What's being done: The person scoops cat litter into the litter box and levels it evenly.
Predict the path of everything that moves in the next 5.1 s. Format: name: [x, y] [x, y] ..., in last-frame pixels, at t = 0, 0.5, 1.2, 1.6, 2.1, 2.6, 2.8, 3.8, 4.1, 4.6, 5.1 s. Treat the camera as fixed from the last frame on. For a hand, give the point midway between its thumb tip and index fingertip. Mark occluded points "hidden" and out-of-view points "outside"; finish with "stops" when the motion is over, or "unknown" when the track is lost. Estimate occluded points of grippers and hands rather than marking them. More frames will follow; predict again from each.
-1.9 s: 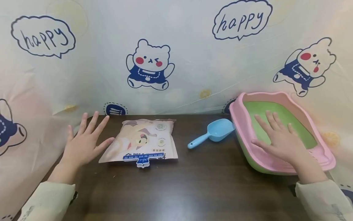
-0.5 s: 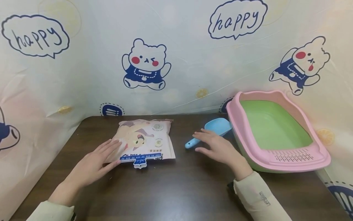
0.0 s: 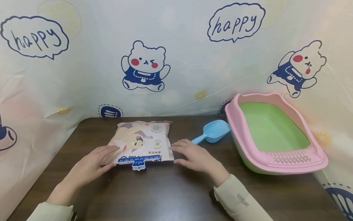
right hand: [167, 156] [149, 163] [138, 168] [137, 166] [135, 165] [135, 164] [135, 163] [136, 156] [137, 156] stops

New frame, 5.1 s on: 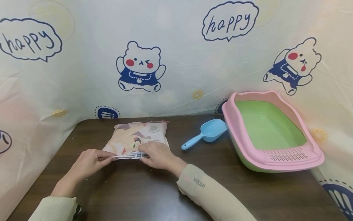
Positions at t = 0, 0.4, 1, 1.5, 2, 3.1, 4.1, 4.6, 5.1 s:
blue and white bag clip: [137, 156] [140, 156] [143, 157] [145, 157] [154, 156] [173, 157] [193, 164] [194, 168] [194, 169]
right hand: [135, 157] [139, 157] [142, 158] [144, 159] [152, 158] [170, 159] [189, 164] stops

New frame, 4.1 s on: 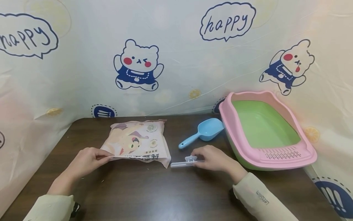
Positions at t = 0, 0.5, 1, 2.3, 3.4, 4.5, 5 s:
pink cat litter bag: [136, 141] [137, 141] [136, 141] [135, 141] [134, 147] [141, 140] [143, 137]
left hand: [107, 160] [107, 160] [107, 161] [91, 160] [93, 158] [107, 150] [111, 145]
right hand: [187, 163] [188, 165] [187, 164] [166, 155] [164, 154] [168, 144] [171, 140]

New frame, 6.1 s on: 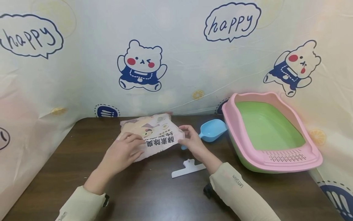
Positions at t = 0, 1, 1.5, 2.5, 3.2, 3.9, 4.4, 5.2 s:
left hand: [139, 148] [156, 144] [151, 142] [134, 139] [128, 144] [114, 140] [113, 140] [119, 144]
right hand: [174, 134] [173, 134] [173, 136] [170, 142] [162, 145] [171, 141] [174, 142] [165, 142]

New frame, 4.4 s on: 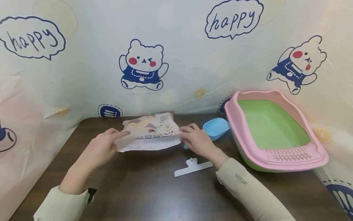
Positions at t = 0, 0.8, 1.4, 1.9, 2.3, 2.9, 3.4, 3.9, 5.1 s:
light blue plastic scoop: [211, 131] [211, 131] [211, 131] [211, 131] [211, 131] [211, 131] [210, 131] [211, 129] [203, 128]
left hand: [115, 139] [121, 143] [126, 144] [131, 140] [135, 141] [138, 140] [136, 137] [137, 138] [137, 134]
right hand: [176, 140] [167, 141] [171, 142] [172, 133] [174, 136] [190, 140] [189, 143] [205, 142] [207, 136]

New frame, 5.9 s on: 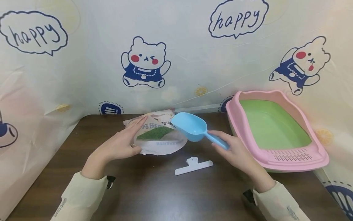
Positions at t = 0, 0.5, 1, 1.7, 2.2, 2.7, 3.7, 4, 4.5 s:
light blue plastic scoop: [196, 129] [186, 138] [180, 144] [171, 141] [170, 145] [172, 142] [163, 139] [162, 139] [160, 138]
right hand: [205, 139] [200, 146] [194, 151] [178, 146] [174, 147] [175, 145] [163, 143] [161, 143] [160, 142]

